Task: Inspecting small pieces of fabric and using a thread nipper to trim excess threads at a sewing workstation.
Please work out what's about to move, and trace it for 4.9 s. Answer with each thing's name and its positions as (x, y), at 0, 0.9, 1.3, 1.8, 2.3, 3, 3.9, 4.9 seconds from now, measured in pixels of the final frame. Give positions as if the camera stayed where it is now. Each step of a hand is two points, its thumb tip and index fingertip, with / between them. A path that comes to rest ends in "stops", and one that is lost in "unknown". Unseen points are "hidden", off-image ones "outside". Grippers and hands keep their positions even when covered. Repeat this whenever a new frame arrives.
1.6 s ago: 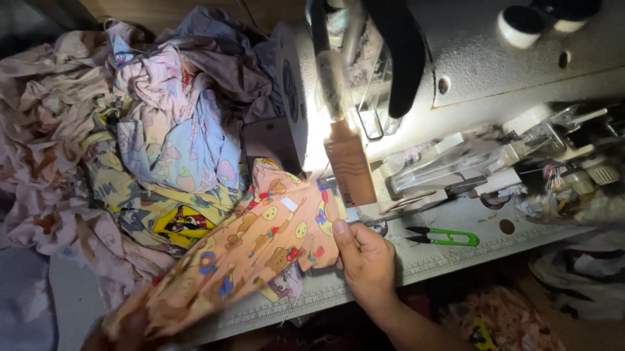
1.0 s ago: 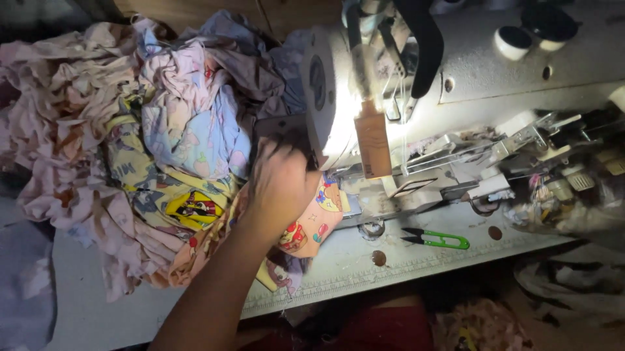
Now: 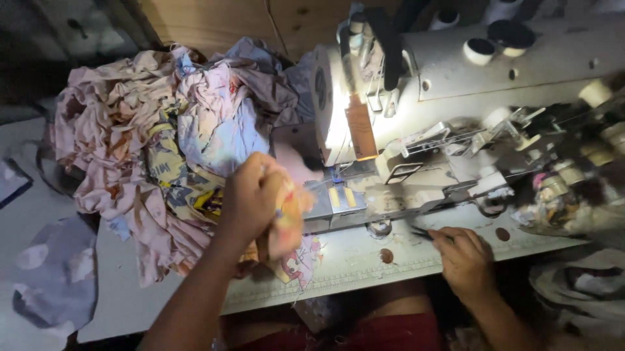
peach bear-print fabric garment: (285, 210) (295, 201) (282, 213) (280, 219) (292, 228) (283, 229) (279, 251) outside
green thread nipper: (430, 235) (354, 224) (377, 251) (367, 256) (368, 253) (361, 264) (385, 240) (456, 230)
left hand: (272, 173)/(278, 180) (314, 229)/(307, 225) (327, 257)/(345, 253) (323, 263)/(346, 242) (305, 246)/(300, 218) (320, 251)/(311, 218) (346, 287)/(353, 277) (300, 320)/(305, 292)
right hand: (441, 240)/(430, 232) (330, 238)/(329, 192) (348, 246)/(345, 249) (340, 256)/(331, 258) (338, 257)/(337, 235) (342, 271)/(338, 257) (373, 245)/(368, 236) (348, 321)/(336, 306)

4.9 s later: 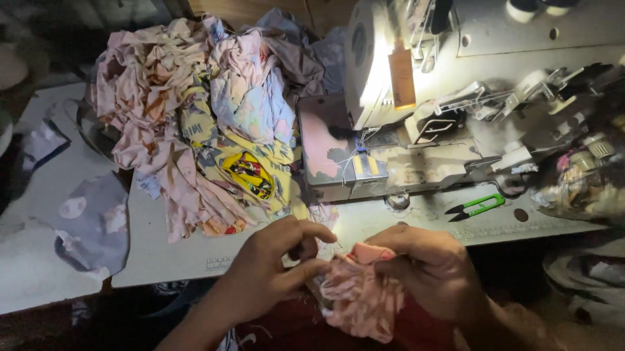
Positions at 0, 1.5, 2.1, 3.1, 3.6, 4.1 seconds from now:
peach bear-print fabric garment: (359, 292) (357, 262) (296, 200) (321, 196) (321, 200) (318, 191)
left hand: (326, 264)/(331, 241) (334, 255)/(318, 249) (311, 110)/(304, 112) (340, 120)/(345, 120) (337, 126)/(339, 121) (336, 112)/(339, 106)
right hand: (373, 264)/(363, 251) (400, 258)/(408, 262) (332, 217)/(330, 225) (369, 231)/(365, 226) (362, 244)/(360, 232) (361, 214)/(355, 206)

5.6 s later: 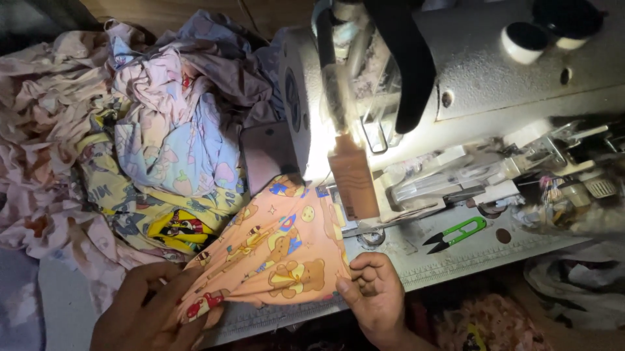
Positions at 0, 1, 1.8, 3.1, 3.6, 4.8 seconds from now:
peach bear-print fabric garment: (273, 253) (270, 262) (255, 240) (295, 249) (291, 233) (273, 268)
left hand: (191, 313)/(201, 265) (183, 299)/(194, 298) (151, 257)/(160, 265) (294, 177)/(284, 189) (290, 148)/(285, 136) (223, 283)/(208, 278)
right hand: (341, 283)/(353, 267) (341, 266)/(355, 257) (336, 248)/(352, 243) (335, 289)/(349, 282) (336, 258)/(349, 252) (337, 255)/(353, 243)

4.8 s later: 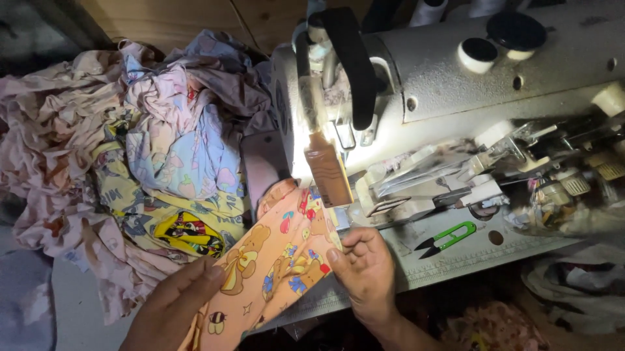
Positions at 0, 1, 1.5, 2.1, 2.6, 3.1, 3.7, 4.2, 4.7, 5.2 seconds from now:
peach bear-print fabric garment: (269, 268) (222, 238) (222, 245) (240, 236) (253, 235) (253, 239) (253, 256) (241, 281) stops
green thread nipper: (446, 239) (446, 239) (446, 239) (446, 239) (440, 233) (299, 224) (314, 241) (330, 269) (337, 273) (344, 272)
left hand: (221, 282)/(208, 277) (293, 191)/(286, 188) (291, 192)/(285, 188) (272, 165)/(245, 160) (274, 254)/(246, 253) (250, 250)/(247, 268) (246, 266)/(247, 279) (298, 280)/(281, 258) (296, 280)/(283, 265) (292, 285)/(280, 262)
right hand: (330, 255)/(346, 244) (486, 246)/(495, 280) unknown

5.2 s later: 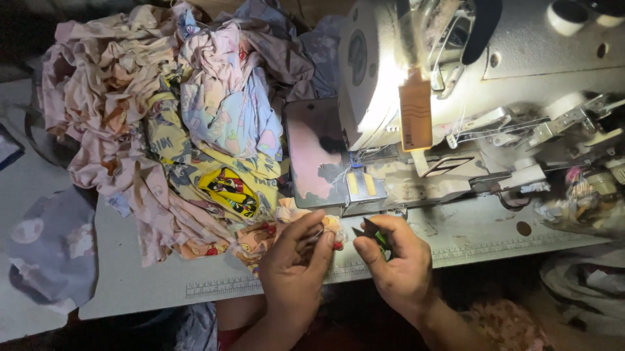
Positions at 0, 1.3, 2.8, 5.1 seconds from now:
peach bear-print fabric garment: (283, 229) (291, 232) (307, 242) hidden
green thread nipper: (376, 237) (370, 247) (395, 257) (454, 231)
left hand: (331, 239)/(323, 216) (329, 242)/(312, 218) (332, 247)/(342, 251) outside
right hand: (361, 241)/(361, 230) (364, 249)/(354, 244) (374, 259)/(381, 235) (408, 291)/(401, 272)

